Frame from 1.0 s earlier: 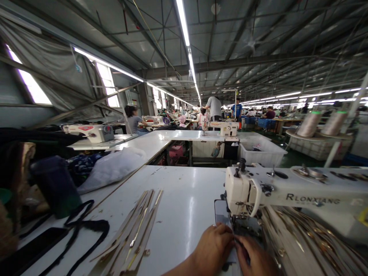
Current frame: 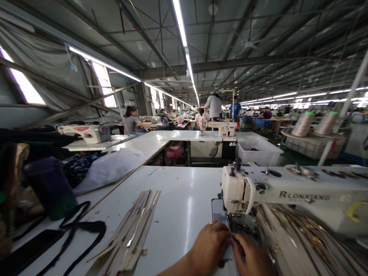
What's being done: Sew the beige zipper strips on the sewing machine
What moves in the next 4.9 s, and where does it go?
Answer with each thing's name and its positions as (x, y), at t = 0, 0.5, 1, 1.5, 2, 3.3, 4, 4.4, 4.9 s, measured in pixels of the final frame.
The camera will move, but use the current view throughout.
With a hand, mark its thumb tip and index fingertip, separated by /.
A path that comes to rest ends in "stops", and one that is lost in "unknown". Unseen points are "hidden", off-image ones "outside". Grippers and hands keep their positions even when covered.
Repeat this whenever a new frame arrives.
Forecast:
beige zipper strip: (235, 253) (234, 254) (234, 256) (239, 268) outside outside outside outside outside
left hand: (229, 241)/(233, 243) (229, 240)/(234, 241) (229, 240)/(234, 241) (231, 239)/(234, 239) (233, 238)/(237, 238) (236, 238)/(234, 237) (234, 240)/(236, 236) (233, 239)/(235, 235) (235, 240)/(243, 235)
right hand: (237, 242)/(229, 237) (236, 242)/(229, 237) (237, 241)/(229, 237) (239, 240)/(232, 235) (239, 241)/(232, 238) (241, 242)/(236, 241) (240, 240)/(234, 232) (239, 239)/(234, 236) (242, 247)/(237, 241)

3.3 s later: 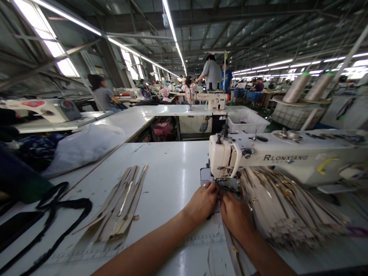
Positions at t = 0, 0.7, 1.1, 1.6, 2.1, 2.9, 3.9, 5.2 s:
beige zipper strip: (228, 238) (229, 240) (229, 241) (230, 243) (229, 237) (226, 233) (218, 220) (169, 192)
left hand: (220, 198)/(219, 197) (218, 199)/(221, 196) (218, 199)/(220, 195) (220, 199)/(226, 195) (219, 199)/(224, 196) (217, 200)/(219, 202) (216, 198)/(219, 199) (170, 204)/(175, 187)
right hand: (225, 200)/(221, 200) (224, 199)/(219, 193) (223, 198)/(219, 196) (225, 203)/(221, 199) (230, 217)/(222, 210) (223, 198)/(219, 199) (222, 197)/(217, 191) (217, 204)/(208, 199)

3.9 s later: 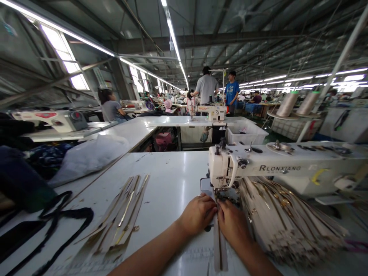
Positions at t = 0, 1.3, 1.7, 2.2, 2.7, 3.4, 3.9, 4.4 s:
beige zipper strip: (219, 232) (170, 202) (141, 203) (142, 208) stops
left hand: (216, 209)/(219, 210) (170, 215)/(176, 198) (140, 211)/(151, 193) (192, 184)/(192, 189) (193, 187)/(192, 194) stops
right hand: (223, 208)/(218, 202) (217, 215)/(208, 210) (217, 215)/(208, 211) (218, 214)/(208, 215) (218, 217)/(209, 218) stops

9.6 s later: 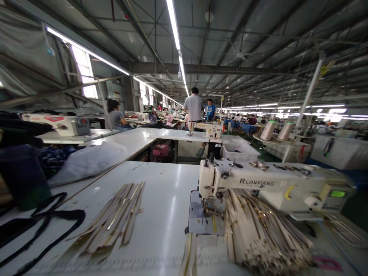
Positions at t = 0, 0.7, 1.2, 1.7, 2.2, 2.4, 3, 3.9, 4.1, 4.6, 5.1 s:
beige zipper strip: hidden hidden (195, 219) (198, 222) (200, 223) (200, 223) (205, 215) stops

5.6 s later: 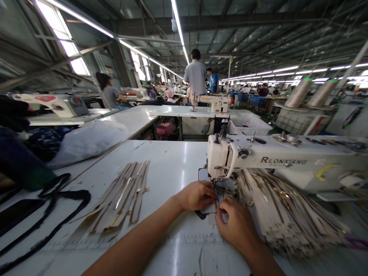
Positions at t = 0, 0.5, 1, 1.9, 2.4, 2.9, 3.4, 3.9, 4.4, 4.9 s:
beige zipper strip: (214, 192) (213, 188) (212, 185) (209, 179) (209, 177) (192, 185) (187, 212) (187, 213) (211, 233) (220, 227)
left hand: (213, 202)/(219, 202) (212, 197)/(215, 198) (213, 192)/(212, 193) (209, 188)/(209, 186) (209, 188)/(209, 186) (187, 200)/(195, 197) (188, 221)/(199, 219) (191, 220)/(195, 225) (209, 224)/(209, 223) (219, 205)/(214, 205)
right hand: (222, 210)/(221, 215) (221, 207)/(217, 206) (219, 204)/(215, 194) (221, 207)/(215, 200) (217, 211)/(211, 209) (218, 212)/(211, 213) (218, 211)/(212, 213) (217, 211)/(212, 212) (217, 210)/(211, 210) (219, 200)/(214, 205)

